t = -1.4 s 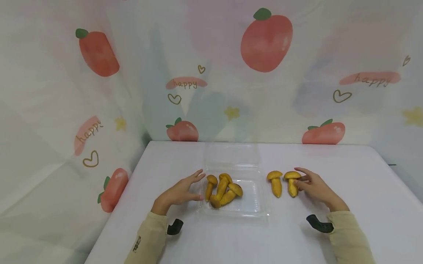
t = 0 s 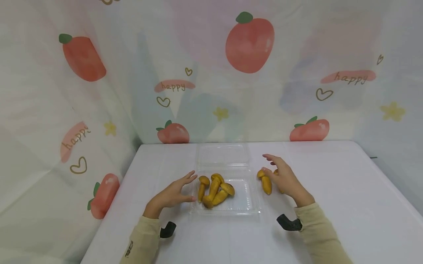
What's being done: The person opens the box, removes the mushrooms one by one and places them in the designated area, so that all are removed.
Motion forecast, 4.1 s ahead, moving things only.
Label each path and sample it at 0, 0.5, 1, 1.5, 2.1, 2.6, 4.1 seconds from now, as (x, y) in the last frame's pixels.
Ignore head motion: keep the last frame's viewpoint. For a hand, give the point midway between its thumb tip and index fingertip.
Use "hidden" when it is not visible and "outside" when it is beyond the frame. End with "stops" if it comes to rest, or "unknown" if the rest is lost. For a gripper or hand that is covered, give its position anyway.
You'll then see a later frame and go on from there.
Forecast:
right hand: (270, 162) (254, 168) (250, 171) (245, 174) (239, 180) (234, 183) (232, 192)

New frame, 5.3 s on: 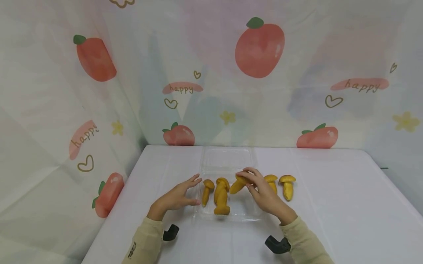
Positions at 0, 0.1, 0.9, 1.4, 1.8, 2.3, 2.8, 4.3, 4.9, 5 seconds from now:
yellow mushroom: (239, 183) (239, 183) (251, 180) (258, 178) (259, 176) (273, 178) (286, 179) (308, 188) (305, 190) (305, 190)
right hand: (248, 180) (249, 179) (256, 175) (262, 173) (264, 172) (278, 175) (290, 174) (311, 182) stops

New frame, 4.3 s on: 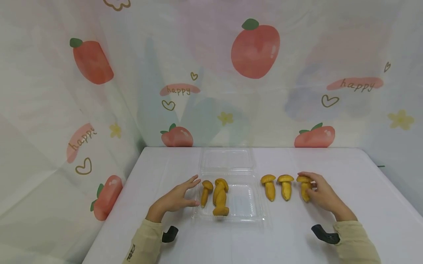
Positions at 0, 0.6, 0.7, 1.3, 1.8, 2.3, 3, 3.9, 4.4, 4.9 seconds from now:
right hand: (308, 181) (306, 183) (306, 183) (307, 181) (305, 174) (289, 176) (265, 184) (234, 194) (229, 199) (228, 203)

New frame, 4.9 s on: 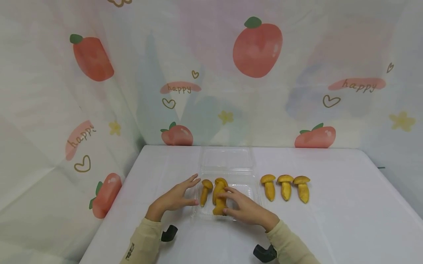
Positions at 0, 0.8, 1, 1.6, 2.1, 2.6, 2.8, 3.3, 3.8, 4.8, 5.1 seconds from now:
yellow mushroom: (220, 204) (224, 206) (221, 206) (221, 207) (227, 205) (226, 208) (228, 206) (232, 191) (242, 188) (265, 180) (275, 175)
right hand: (228, 203) (231, 200) (231, 200) (231, 202) (237, 199) (234, 204) (234, 200) (237, 189) (246, 186) (272, 177) (281, 174)

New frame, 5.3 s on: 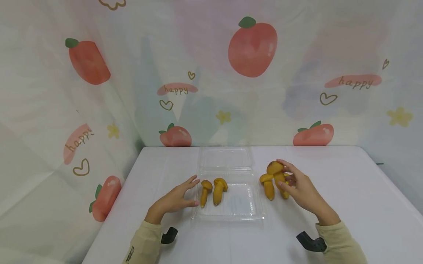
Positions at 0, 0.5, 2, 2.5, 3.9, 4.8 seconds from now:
yellow mushroom: (278, 173) (286, 172) (320, 173) (323, 184) (318, 187) (318, 187)
right hand: (284, 172) (293, 170) (326, 170) (330, 178) (331, 175) (308, 169)

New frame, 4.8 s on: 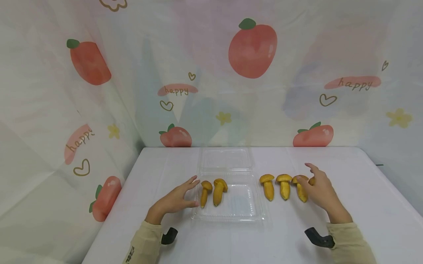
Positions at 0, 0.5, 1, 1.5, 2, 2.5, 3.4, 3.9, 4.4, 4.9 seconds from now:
yellow mushroom: (219, 191) (219, 191) (219, 191) (219, 191) (219, 191) (219, 191) (218, 191) (223, 190) (232, 183) (241, 187)
right hand: (308, 170) (285, 173) (266, 179) (253, 187) (243, 191) (230, 193) (221, 193) (224, 196) (237, 190) (249, 189)

